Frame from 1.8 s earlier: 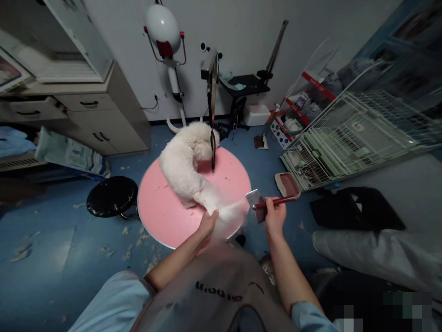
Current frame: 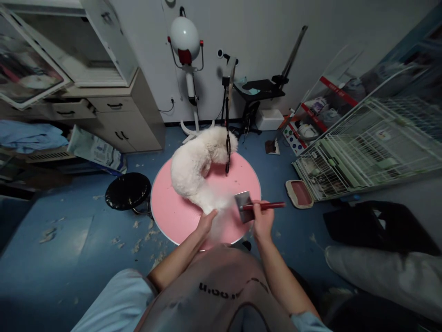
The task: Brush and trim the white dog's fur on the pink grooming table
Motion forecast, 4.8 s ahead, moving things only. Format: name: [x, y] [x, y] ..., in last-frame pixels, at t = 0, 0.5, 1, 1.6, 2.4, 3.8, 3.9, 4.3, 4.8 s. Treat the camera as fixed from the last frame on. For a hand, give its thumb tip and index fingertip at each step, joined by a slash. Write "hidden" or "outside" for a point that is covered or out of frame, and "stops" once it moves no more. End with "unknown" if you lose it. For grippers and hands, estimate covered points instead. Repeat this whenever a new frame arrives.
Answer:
red-handled slicker brush: [253, 207] [242, 214] [259, 193] [244, 199] [233, 209] [245, 218] [238, 218] [243, 215] [257, 211]
left hand: [217, 210]/[215, 203] [221, 206]/[219, 202] [224, 204]/[222, 202] [214, 205]/[215, 203] unknown
right hand: [251, 201]/[253, 201] [245, 209]/[247, 209] [258, 189]/[258, 191] [241, 195]/[242, 195] [236, 204]/[240, 205] [246, 212]/[249, 213] [248, 211]/[251, 213] [245, 210]/[248, 212] [257, 206]/[260, 210]

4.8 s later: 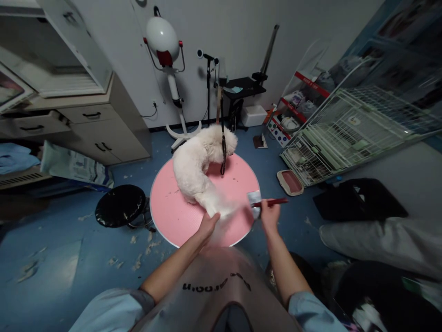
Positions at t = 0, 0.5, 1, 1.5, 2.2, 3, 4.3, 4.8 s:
red-handled slicker brush: [263, 203] [254, 206] [246, 214] [264, 214] [243, 208] [270, 198] [254, 197] [250, 201]
left hand: [220, 212]/[219, 206] [219, 212]/[220, 207] [219, 212]/[220, 209] [216, 211]/[215, 206] [212, 206]/[213, 204] [212, 208]/[217, 209] [208, 207]/[209, 203] [212, 206]/[210, 202]
right hand: [263, 199]/[265, 202] [253, 200]/[254, 200] [251, 209]/[252, 211] [267, 210]/[268, 214] [247, 205]/[248, 205] [253, 198]/[258, 199] [251, 194]/[252, 196] [249, 197]/[250, 197]

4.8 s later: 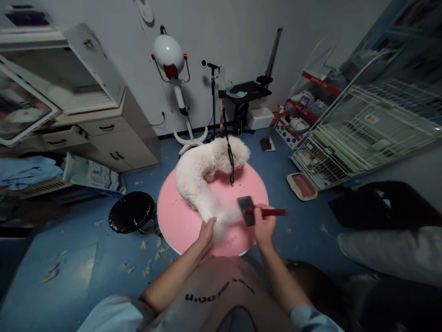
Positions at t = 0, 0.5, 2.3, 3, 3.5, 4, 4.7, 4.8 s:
red-handled slicker brush: [256, 211] [258, 214] [263, 207] [254, 212] [259, 223] [229, 232] [236, 226] [241, 230]
fluffy white dog: [195, 169] hidden [208, 166] [209, 169] [207, 169] [210, 167] stops
right hand: [254, 207]/[256, 206] [258, 209]/[260, 211] [257, 201]/[261, 205] [251, 205]/[254, 204] [256, 217]/[258, 218] [225, 219]/[226, 220] [232, 213]/[235, 219] [236, 221]/[238, 227]

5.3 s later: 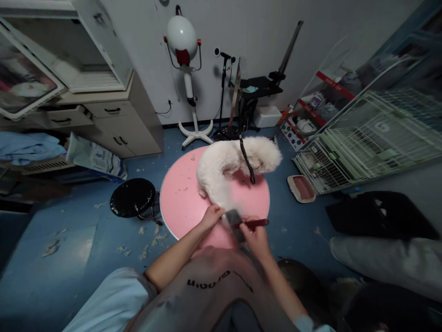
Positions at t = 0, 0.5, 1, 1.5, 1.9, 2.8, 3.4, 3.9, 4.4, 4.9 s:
red-handled slicker brush: [244, 224] [281, 217] [255, 219] [276, 218] [264, 207] [257, 218] [242, 215] [262, 213] [275, 210] [269, 207]
left hand: [226, 211]/[224, 215] [225, 210]/[223, 215] [226, 209]/[222, 215] [230, 211]/[228, 216] [226, 211]/[227, 216] [229, 212]/[229, 216] [224, 206]/[224, 205] [230, 207]/[231, 208] unknown
right hand: [250, 226]/[253, 224] [264, 213]/[268, 213] [250, 215]/[252, 213] [280, 214]/[285, 211] [264, 206]/[266, 205] [256, 212]/[259, 211] [251, 212]/[252, 210] [267, 209]/[270, 206] [274, 205]/[276, 206] [265, 203]/[266, 205]

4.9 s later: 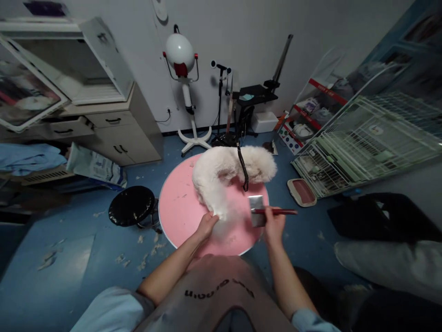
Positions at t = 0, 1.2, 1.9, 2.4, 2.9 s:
red-handled slicker brush: [267, 211] [251, 217] [234, 234] [267, 253] [271, 278]
fluffy white dog: [215, 167] [214, 166] [217, 171] [226, 176] [239, 183]
left hand: [221, 215]/[222, 218] [218, 217]/[219, 221] [196, 209]/[201, 210] [238, 217]/[237, 216] [261, 230]/[257, 228]
right hand: [262, 207]/[263, 209] [252, 214]/[253, 215] [223, 224]/[229, 228] [259, 239]/[260, 246] [274, 270]/[276, 269]

